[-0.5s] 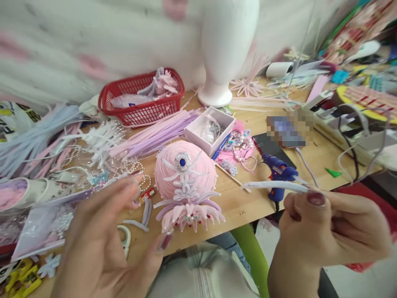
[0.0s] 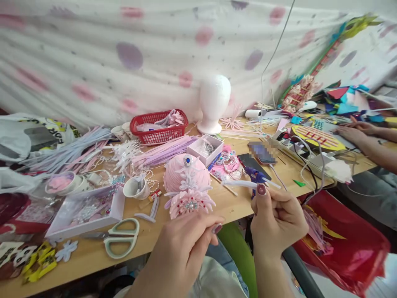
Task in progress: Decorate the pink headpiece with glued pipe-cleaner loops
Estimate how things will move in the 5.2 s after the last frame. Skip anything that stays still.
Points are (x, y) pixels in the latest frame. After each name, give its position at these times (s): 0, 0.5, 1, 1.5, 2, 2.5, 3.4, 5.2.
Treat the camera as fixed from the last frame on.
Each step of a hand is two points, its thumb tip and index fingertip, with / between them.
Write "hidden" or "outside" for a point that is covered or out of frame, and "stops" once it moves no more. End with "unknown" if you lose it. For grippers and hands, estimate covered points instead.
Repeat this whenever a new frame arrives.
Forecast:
pink decorated headpiece: (187, 182) (187, 182) (187, 182) (187, 182) (187, 182) (187, 178) (185, 173) (185, 188)
short pale blue pipe-cleaner piece: (247, 184) (141, 214) (134, 209) stops
left hand: (211, 228)/(234, 225) (49, 262)/(43, 236) (122, 245)/(128, 214) (155, 205)/(164, 202) (177, 190)/(181, 196) (172, 180)/(166, 195) (155, 177)/(157, 194) (103, 194)/(116, 195)
right hand: (255, 186)/(259, 192) (139, 205)/(137, 207) (135, 228)/(108, 222) (206, 214)/(201, 211) (215, 183)/(212, 185) (200, 187)/(198, 191) (198, 185)/(200, 192) unknown

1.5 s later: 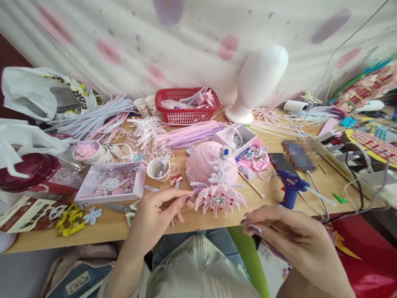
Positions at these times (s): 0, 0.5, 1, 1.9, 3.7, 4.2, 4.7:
pink decorated headpiece: (213, 175) (213, 175) (216, 171) (219, 167) (224, 183) stops
left hand: (185, 196)/(193, 194) (206, 183)/(208, 189) (203, 172)/(195, 187) (188, 166)/(187, 185) (145, 186)/(155, 185) (275, 237)/(260, 248) (234, 200)/(272, 207)
right hand: (251, 224)/(247, 220) (253, 185)/(247, 185) (230, 184)/(227, 188) (237, 185)/(235, 191) unknown

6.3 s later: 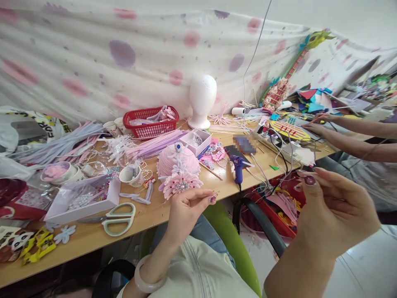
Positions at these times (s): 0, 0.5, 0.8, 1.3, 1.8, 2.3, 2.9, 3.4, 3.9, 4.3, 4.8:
left hand: (217, 198)/(214, 194) (221, 189)/(216, 178) (234, 184)/(239, 185) (241, 208)/(240, 184) (220, 196)/(220, 199) (191, 194)/(202, 188) (177, 199)/(184, 202) (130, 189)/(137, 188) (85, 196)/(77, 189) (112, 187)/(110, 181) (162, 146)/(160, 142)
right hand: (303, 173)/(316, 171) (224, 175)/(230, 174) (291, 176)/(300, 178) (239, 195)/(251, 167) (243, 169)/(215, 166) (224, 187)/(207, 166) (223, 183)/(215, 182) (224, 175)/(226, 198) (214, 159)/(230, 149) (222, 159)/(223, 160) (224, 168)/(217, 172)

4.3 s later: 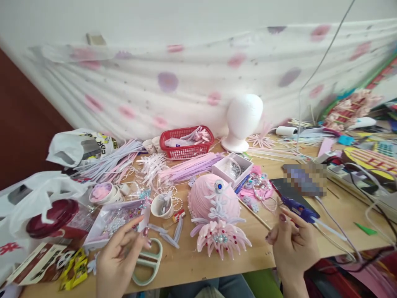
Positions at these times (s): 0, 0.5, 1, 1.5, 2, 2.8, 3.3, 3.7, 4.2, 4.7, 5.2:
pink decorated headpiece: (215, 211) (215, 211) (215, 211) (215, 211) (215, 211) (215, 211) (215, 211) (216, 211) (210, 188) stops
long lilac pipe cleaner: hidden hidden (199, 157) (206, 136) (171, 122) (255, 208) (201, 226) (193, 181) (183, 167) (208, 170) (260, 237)
long lilac pipe cleaner: hidden hidden (193, 158) (200, 138) (169, 125) (252, 190) (208, 218) (196, 178) (187, 166) (211, 166) (255, 223)
left hand: (143, 231)/(141, 219) (193, 172)/(192, 166) (187, 158)/(186, 156) (185, 140)/(184, 142) (169, 139)/(163, 139) (223, 257)/(225, 253) (186, 253)/(196, 261) (189, 225)/(193, 218) (189, 198)/(195, 201) (188, 222)/(196, 217) (201, 260)/(208, 259)
right hand: (281, 214)/(278, 211) (279, 223)/(265, 221) (278, 224)/(263, 225) (276, 222)/(262, 225) (273, 218)/(268, 212) (233, 242)/(234, 252) (275, 238)/(258, 235) (257, 213)/(234, 205) (237, 190)/(223, 187) (242, 222)/(237, 207) (245, 241)/(241, 248)

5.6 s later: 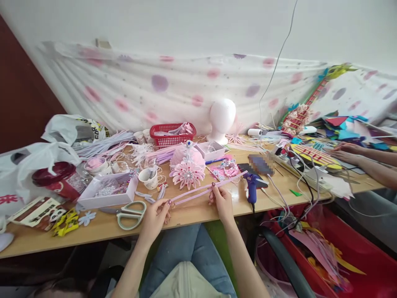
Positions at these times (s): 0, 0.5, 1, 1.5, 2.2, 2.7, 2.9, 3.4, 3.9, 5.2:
short pale blue pipe-cleaner piece: (151, 200) (151, 200) (151, 200) (151, 200) (151, 200) (156, 201) (155, 203) (151, 187) (177, 199) (180, 203)
long lilac pipe cleaner: (208, 188) (198, 198) (203, 202) (207, 207) (198, 213) (196, 200) (196, 202) (196, 195) (189, 201) (197, 202)
long lilac pipe cleaner: (208, 192) (227, 200) (198, 204) (202, 199) stops
left hand: (171, 201)/(172, 206) (163, 205)/(168, 199) (172, 205)/(179, 209) (177, 212)/(181, 217) (168, 204)/(175, 199) (149, 201)/(154, 197) (151, 204)/(156, 202) (154, 184)/(154, 184) (177, 192)/(180, 195) (181, 203)/(186, 197)
right hand: (213, 183)/(211, 194) (223, 181)/(217, 188) (209, 202)/(210, 211) (210, 205)/(210, 216) (200, 210)/(203, 220) (199, 200)/(199, 209) (201, 202)/(199, 210) (201, 196)/(200, 199) (193, 199)/(193, 202) (195, 201)/(194, 204)

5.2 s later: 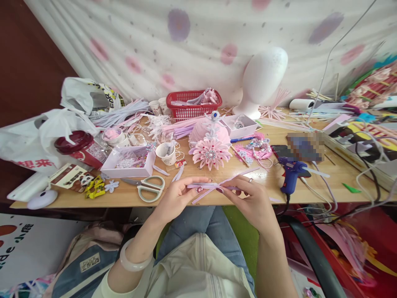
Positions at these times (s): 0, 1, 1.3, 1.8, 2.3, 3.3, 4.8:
long lilac pipe cleaner: (222, 188) (221, 191) (221, 191) (220, 191) (212, 182) (212, 173) (208, 178)
left hand: (203, 188)/(209, 180) (202, 189)/(207, 181) (203, 190)/(204, 176) (200, 180)/(198, 174) (194, 179)/(202, 181) (206, 169)/(204, 171) (198, 165)/(200, 164)
right hand: (221, 187)/(218, 189) (220, 191)/(215, 194) (221, 192)/(214, 195) (219, 190)/(213, 193) (212, 181)/(209, 186) (221, 179)/(213, 174) (212, 184)/(208, 197)

